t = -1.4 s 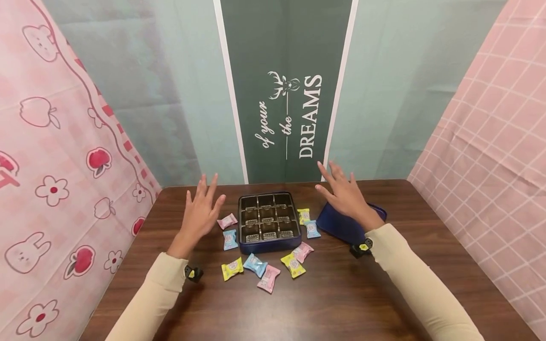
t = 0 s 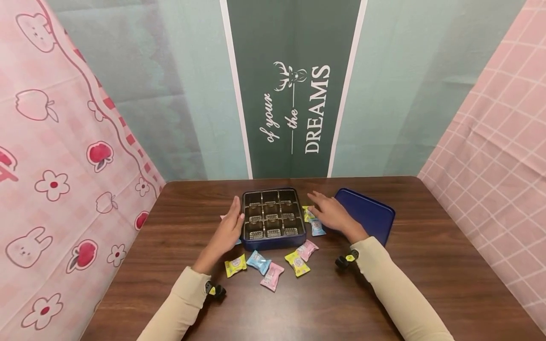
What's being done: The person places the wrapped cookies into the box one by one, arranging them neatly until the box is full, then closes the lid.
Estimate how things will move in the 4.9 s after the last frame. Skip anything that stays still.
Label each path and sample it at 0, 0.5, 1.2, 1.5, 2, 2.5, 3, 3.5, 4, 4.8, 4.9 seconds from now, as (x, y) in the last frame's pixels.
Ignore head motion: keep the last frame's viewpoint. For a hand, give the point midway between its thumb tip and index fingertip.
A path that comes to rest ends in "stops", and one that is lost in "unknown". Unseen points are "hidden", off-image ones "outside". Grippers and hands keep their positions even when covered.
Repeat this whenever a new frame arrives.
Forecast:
yellow wrapped cookie: (308, 213) (308, 213) (308, 213) (308, 213) (309, 213) (310, 214) (311, 212) (312, 210) (313, 205) (316, 191) (315, 190)
right hand: (315, 201) (314, 209) (313, 210) (312, 214) (313, 213) (314, 213) (316, 212) (318, 209) (321, 202) (324, 189) (324, 188)

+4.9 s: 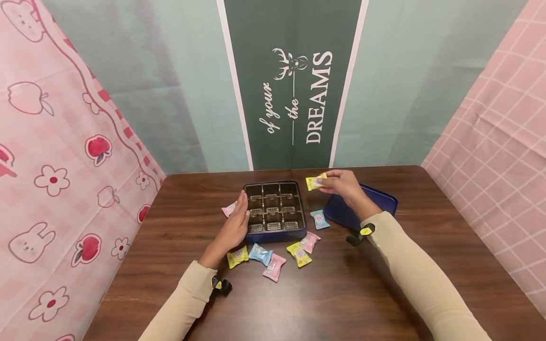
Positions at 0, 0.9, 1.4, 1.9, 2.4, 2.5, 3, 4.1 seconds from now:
yellow wrapped cookie: (317, 182) (299, 184) (295, 185) (291, 186) (289, 188) (288, 188) (288, 189) (290, 192)
right hand: (326, 180) (308, 182) (302, 183) (297, 184) (296, 186) (295, 186) (294, 188) (302, 183)

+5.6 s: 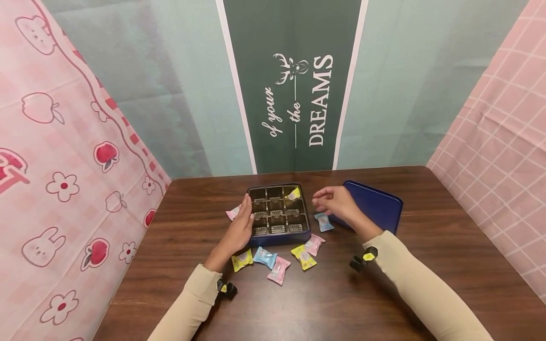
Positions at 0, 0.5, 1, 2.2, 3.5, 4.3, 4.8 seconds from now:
blue wrapped cookie: (324, 222) (324, 222) (324, 222) (323, 221) (320, 220) (323, 210) (324, 203)
right hand: (320, 201) (324, 208) (326, 216) (325, 220) (326, 218) (332, 207) (333, 202)

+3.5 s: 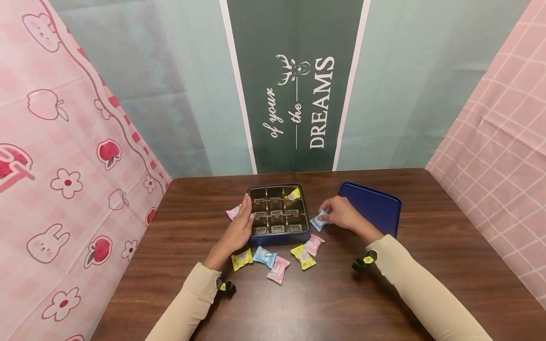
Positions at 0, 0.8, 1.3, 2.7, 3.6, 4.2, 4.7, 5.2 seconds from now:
blue wrapped cookie: (320, 220) (323, 210) (324, 204) (316, 195) (305, 197) (300, 199) (298, 202) (296, 203)
right hand: (326, 218) (332, 208) (333, 202) (326, 192) (314, 194) (309, 197) (306, 199) (304, 200)

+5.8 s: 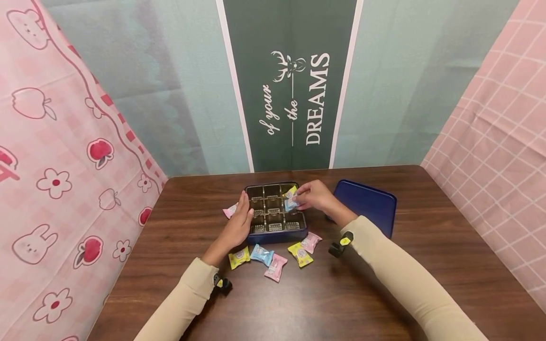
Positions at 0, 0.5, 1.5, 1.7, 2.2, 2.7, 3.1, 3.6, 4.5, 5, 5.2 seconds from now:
right hand: (299, 199) (299, 200) (302, 201) (304, 202) (306, 205) (308, 207) (309, 211) (311, 215) (315, 225) (316, 228) (317, 231)

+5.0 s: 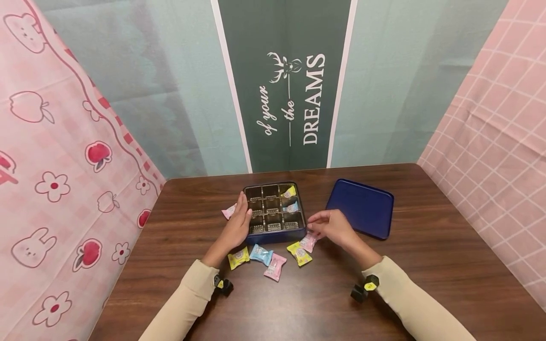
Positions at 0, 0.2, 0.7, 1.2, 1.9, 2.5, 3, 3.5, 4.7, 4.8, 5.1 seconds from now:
pink wrapped cookie: (309, 242) (309, 242) (308, 243) (307, 244) (307, 245) (309, 245) (312, 241) (311, 236) (316, 225) stops
right hand: (314, 227) (315, 230) (314, 236) (315, 243) (317, 246) (317, 248) (317, 246) (319, 239) (322, 227) stops

